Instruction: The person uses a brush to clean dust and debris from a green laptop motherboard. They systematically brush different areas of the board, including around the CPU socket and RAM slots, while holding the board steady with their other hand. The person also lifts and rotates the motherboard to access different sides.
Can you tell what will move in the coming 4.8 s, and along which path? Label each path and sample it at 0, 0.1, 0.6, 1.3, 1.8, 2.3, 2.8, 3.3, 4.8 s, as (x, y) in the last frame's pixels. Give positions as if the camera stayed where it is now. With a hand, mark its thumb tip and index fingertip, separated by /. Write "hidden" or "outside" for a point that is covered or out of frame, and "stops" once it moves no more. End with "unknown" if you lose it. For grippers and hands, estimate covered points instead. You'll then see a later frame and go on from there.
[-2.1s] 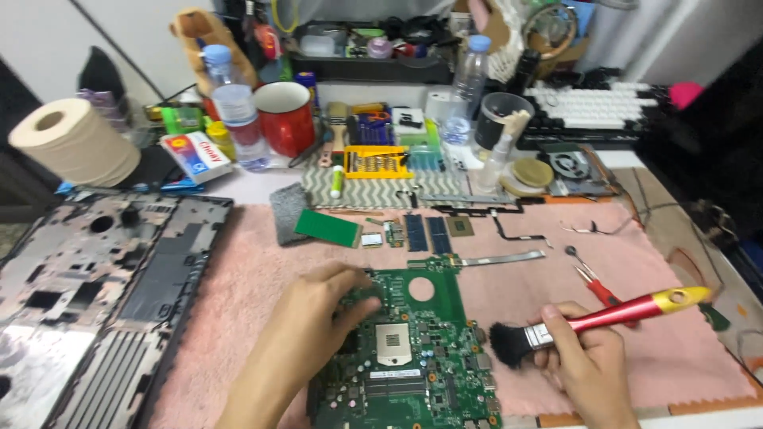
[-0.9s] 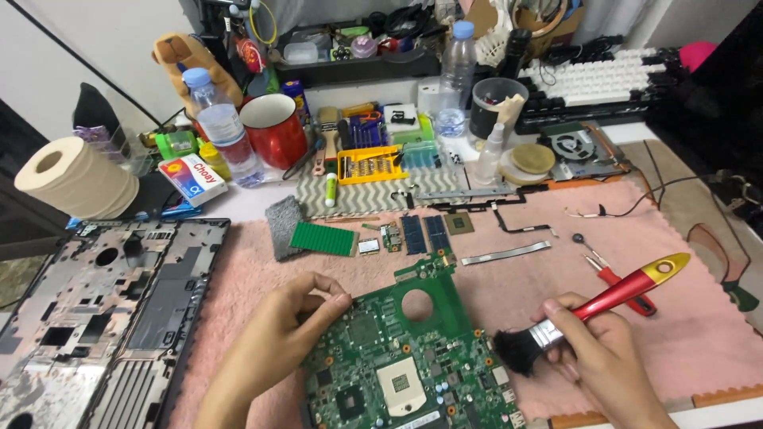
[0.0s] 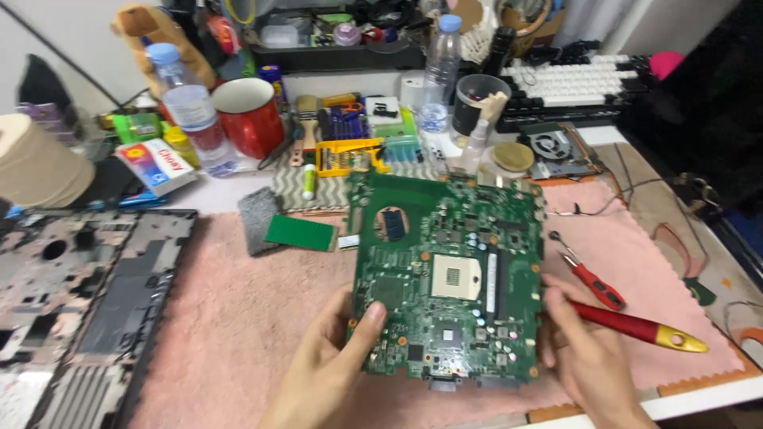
green laptop motherboard: (448, 276) (447, 280) (406, 306) (395, 301) (398, 302) (399, 301) (396, 301) (396, 300) hidden
red and gold handled brush: (608, 318) (605, 325) (588, 349) (590, 334) (555, 365) (564, 335) (519, 380) (551, 373) (646, 210)
left hand: (378, 308)/(394, 288) (382, 315)/(390, 290) (363, 308)/(367, 305) (357, 306)/(362, 305) (363, 308)/(367, 320) (364, 304)/(345, 340) (365, 307)/(377, 309) (363, 300)/(372, 313) unknown
right hand: (553, 298)/(538, 276) (553, 302)/(536, 285) (515, 330)/(508, 293) (538, 310)/(523, 284) (500, 344)/(482, 339) (519, 332)/(518, 290) (477, 379)/(460, 343) (501, 377)/(489, 365) (588, 193)/(585, 207)

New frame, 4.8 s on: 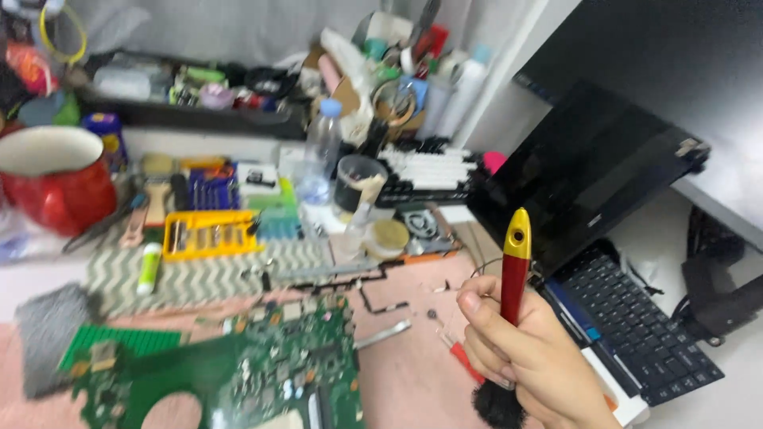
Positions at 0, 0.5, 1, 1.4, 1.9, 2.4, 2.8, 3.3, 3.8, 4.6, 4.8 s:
green laptop motherboard: hidden hidden (251, 395) outside outside stops
red and gold handled brush: (510, 312) (427, 146) (411, 120) (422, 232) outside outside outside outside outside outside outside
right hand: (464, 295)/(463, 308) (398, 147)/(399, 157) (395, 125)/(394, 141) (425, 208)/(404, 207) outside/(350, 404) outside outside outside outside outside outside

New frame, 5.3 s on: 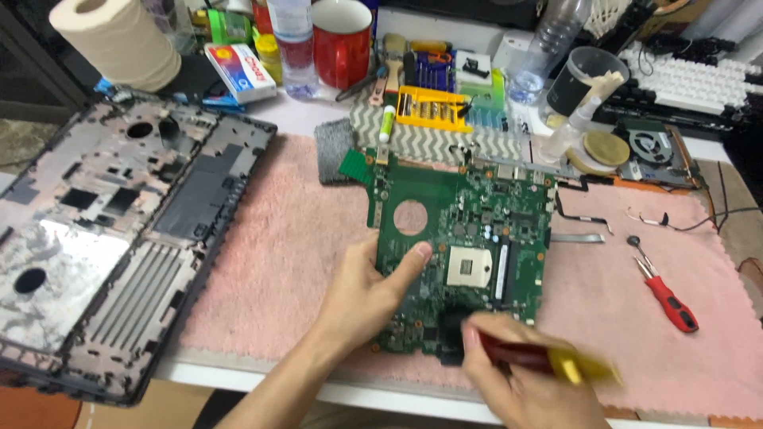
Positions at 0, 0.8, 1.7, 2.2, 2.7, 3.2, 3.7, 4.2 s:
red and gold handled brush: (525, 354) (473, 339) (555, 357) (583, 340) (591, 310) (533, 293) (517, 331) (620, 371)
left hand: (429, 249)/(431, 259) (428, 251)/(416, 277) (434, 250)/(428, 265) (430, 252)/(416, 274) (430, 253)/(410, 276) (429, 254)/(418, 275) (430, 253)/(419, 271) (430, 252)/(419, 267)
right hand: (474, 342)/(468, 336) (450, 347)/(448, 347) (494, 332)/(488, 317) (510, 332)/(507, 323) (512, 307)/(500, 314) (492, 309)/(518, 346) (494, 349)/(489, 354) (533, 366)/(519, 368)

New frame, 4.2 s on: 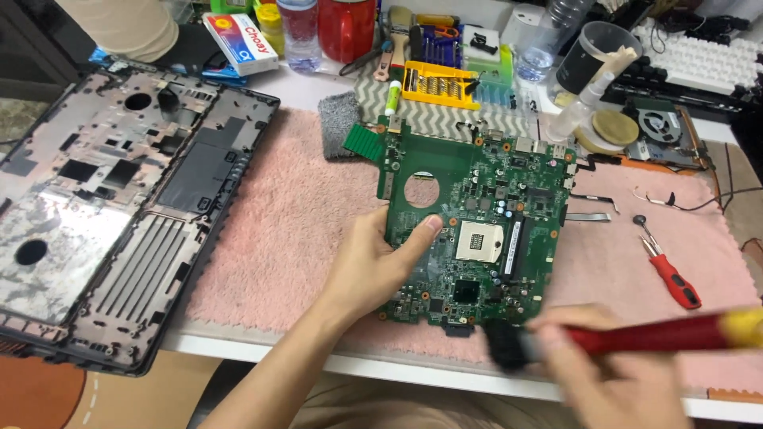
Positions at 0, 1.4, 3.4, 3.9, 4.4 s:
green laptop motherboard: (471, 226) (461, 227) hidden hidden (432, 252)
red and gold handled brush: (626, 338) (606, 356) (703, 269) outside (753, 40)
left hand: (439, 222)/(426, 239) (446, 233)/(432, 223) unknown
right hand: (539, 335)/(525, 337) (556, 336)/(533, 316) (631, 284)/(634, 297) (646, 27)/(647, 48) (707, 57)/(672, 80)

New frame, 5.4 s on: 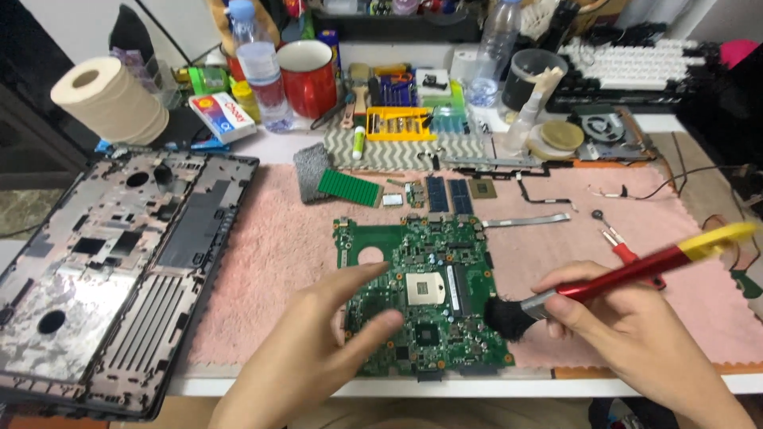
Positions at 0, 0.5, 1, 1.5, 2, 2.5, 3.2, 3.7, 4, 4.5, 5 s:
red and gold handled brush: (614, 279) (463, 291) (458, 320) (446, 312) (496, 310) (507, 346) (543, 319) (537, 346) (586, 318) (493, 308) (493, 311)
left hand: (400, 322)/(389, 269) (437, 392)/(424, 275) (437, 391)/(424, 274) (435, 388)/(424, 272) (434, 393)/(425, 275) (438, 390)/(426, 272) (435, 394)/(424, 277) (436, 394)/(424, 278) (433, 395)/(424, 279) stops
right hand: (550, 300)/(533, 295) (437, 311)/(458, 322) (434, 340)/(445, 338) (435, 327)/(449, 321) (470, 327)/(475, 336) (482, 349)/(471, 345) (504, 343)/(495, 347) (491, 358)/(482, 355) (505, 327)/(493, 318) (460, 340)/(453, 335) (463, 336)/(464, 330)

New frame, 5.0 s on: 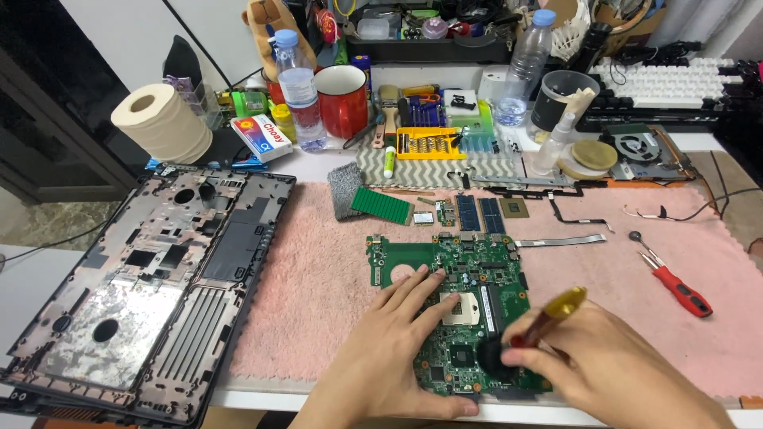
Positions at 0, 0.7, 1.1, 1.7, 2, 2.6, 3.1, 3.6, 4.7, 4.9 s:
red and gold handled brush: (532, 331) (538, 327) (526, 327) (622, 380) (539, 356) (554, 378) (580, 375) (595, 352) (556, 343) (540, 336)
right hand: (501, 356)/(501, 349) (505, 353)/(504, 350) (496, 346)/(494, 344) (537, 374)/(534, 374) (502, 384)/(496, 376) (518, 391)/(509, 399) (543, 391)/(518, 380) (575, 370)/(553, 373) (541, 356)/(520, 357) (528, 349)/(524, 358)

